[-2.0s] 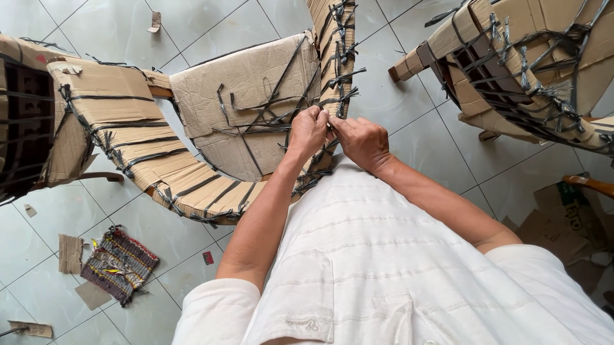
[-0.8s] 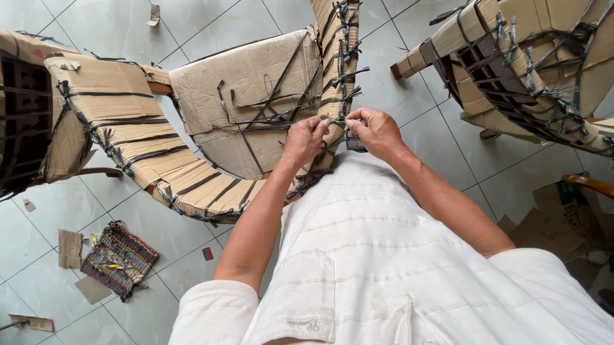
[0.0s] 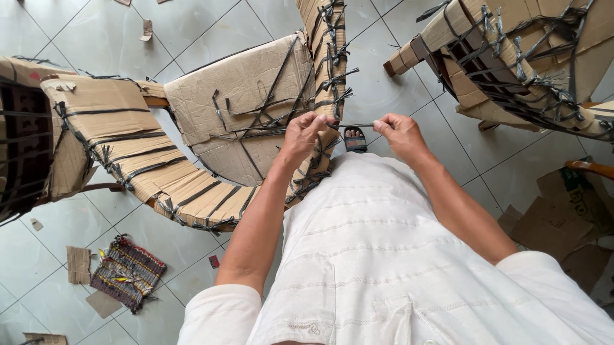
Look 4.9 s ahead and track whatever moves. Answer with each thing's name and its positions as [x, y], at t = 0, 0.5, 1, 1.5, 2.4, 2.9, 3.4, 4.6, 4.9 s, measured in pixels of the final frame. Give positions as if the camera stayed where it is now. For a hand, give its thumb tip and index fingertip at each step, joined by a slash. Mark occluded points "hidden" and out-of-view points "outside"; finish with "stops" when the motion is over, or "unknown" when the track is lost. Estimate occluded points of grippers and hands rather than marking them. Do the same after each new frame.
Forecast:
black plastic tying string: [347, 126] [338, 117] [337, 119] [330, 117] [328, 122] stops
left hand: [328, 115]/[332, 122] [340, 126]/[342, 120] [340, 127]/[337, 124] [330, 118]/[330, 116] [328, 131]/[322, 108] [327, 124]/[326, 119] [332, 127]/[330, 126] [274, 192]/[263, 183] [210, 198]/[188, 198]
right hand: [376, 125]/[374, 130] [343, 112]/[343, 122] [339, 118]/[333, 118] [334, 124]/[334, 121] [335, 124]/[335, 125] [337, 123]/[334, 129] [336, 122]/[334, 125] [404, 187]/[409, 186] [399, 165]/[397, 166]

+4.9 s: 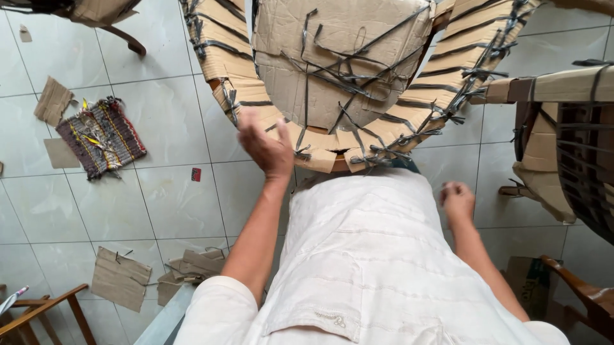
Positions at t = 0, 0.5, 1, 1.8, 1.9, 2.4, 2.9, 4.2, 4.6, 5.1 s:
black plastic tying string: hidden hidden [385, 56] [365, 60] [355, 62] [340, 51] [260, 169] [258, 150] [183, 134] [209, 181]
left hand: [281, 119]/[261, 107] [246, 113]/[232, 119] [244, 119]/[232, 126] [244, 113]/[231, 118] [243, 115]/[232, 118] [249, 112]/[236, 119] [260, 164]/[271, 166] [112, 28]/[129, 47] [176, 81]/[178, 99] [198, 152]/[208, 163]
right hand: [447, 185]/[444, 185] [549, 50]/[543, 49] [377, 46]/[379, 51] [357, 53]/[354, 54] [351, 45]/[347, 45] [341, 62]/[345, 42] [274, 199]/[265, 195] [381, 227]/[372, 235] [285, 212]/[307, 199] [223, 209]/[221, 203]

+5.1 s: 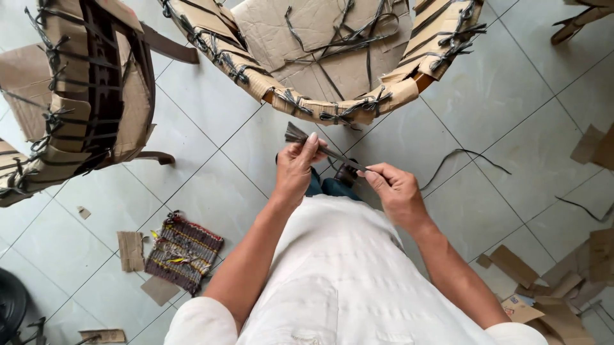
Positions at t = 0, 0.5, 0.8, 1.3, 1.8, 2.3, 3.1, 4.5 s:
black plastic tying string: [338, 157] [306, 128] outside [297, 86] [291, 96] [293, 81] [264, 81] [260, 78]
left hand: [314, 135]/[325, 144] [255, 127]/[264, 128] [193, 149]/[197, 148] [275, 160]/[280, 161] [291, 119]/[285, 118] [269, 135]/[272, 146] [260, 86]/[256, 80] [257, 82]/[258, 83]
right hand: [368, 173]/[360, 171] [358, 123]/[354, 127] outside/[390, 16] [306, 77]/[305, 81] [291, 91]/[289, 95] [300, 68]/[307, 75] [272, 63]/[280, 71] [261, 55]/[266, 64]

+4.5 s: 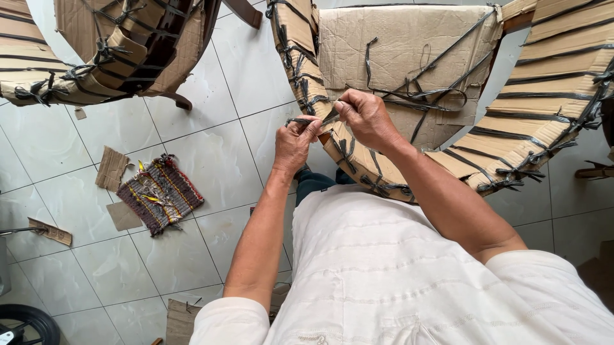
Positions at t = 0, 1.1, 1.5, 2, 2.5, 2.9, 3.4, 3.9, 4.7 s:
black plastic tying string: [324, 120] [317, 125] [322, 123] [319, 117] [317, 116] [311, 118] [316, 114] [312, 123] [319, 123]
left hand: [320, 120]/[319, 119] [316, 121]/[319, 122] [321, 120]/[322, 120] [312, 118]/[315, 119] [313, 117]/[315, 118] [315, 115]/[317, 115] [317, 109]/[320, 114] [310, 112]/[316, 125] [317, 119]/[321, 126]
right hand: [337, 103]/[338, 113] [329, 123]/[328, 131] [330, 115]/[330, 121] [322, 130]/[319, 123] [318, 121]/[320, 94] [319, 117]/[317, 113] [329, 114]/[326, 117] [322, 127]/[324, 127] [326, 111]/[327, 119]

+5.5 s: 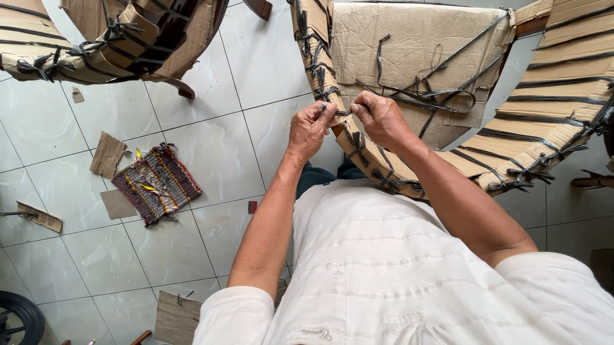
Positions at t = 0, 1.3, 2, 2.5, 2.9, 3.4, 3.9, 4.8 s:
black plastic tying string: [342, 113] [331, 109] [329, 113] [326, 116] [327, 116] [333, 116] [339, 108] [337, 116]
left hand: [333, 105]/[338, 110] [325, 95]/[333, 103] [324, 92]/[335, 102] [317, 94]/[313, 95] [337, 122]/[328, 113] [338, 122]/[341, 115] [337, 109]/[339, 106] [344, 110]/[342, 108]
right hand: [353, 105]/[357, 111] [339, 109]/[339, 109] [334, 115]/[331, 108] [334, 117]/[333, 118] [335, 114]/[330, 117] [337, 113]/[335, 110] [348, 117]/[348, 130] [331, 129]/[332, 143]

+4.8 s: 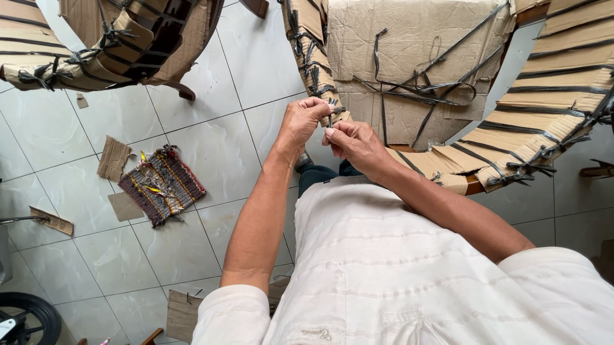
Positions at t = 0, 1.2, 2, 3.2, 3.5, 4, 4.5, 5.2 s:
black plastic tying string: [331, 117] [332, 135] [356, 104] [356, 94] [351, 97] [328, 103] stops
left hand: [338, 110]/[337, 108] [339, 100]/[341, 101] [335, 107]/[335, 105] [337, 103]/[336, 104] [339, 104]/[331, 102] [337, 110]/[339, 111] [335, 104]/[334, 106] [322, 105]/[315, 91]
right hand: [326, 130]/[328, 144] [327, 161]/[329, 177] [389, 86]/[381, 93] [347, 98]/[344, 101] [343, 106]/[347, 105] [339, 97]/[337, 97] [338, 107]/[333, 104] [332, 108]/[335, 108]

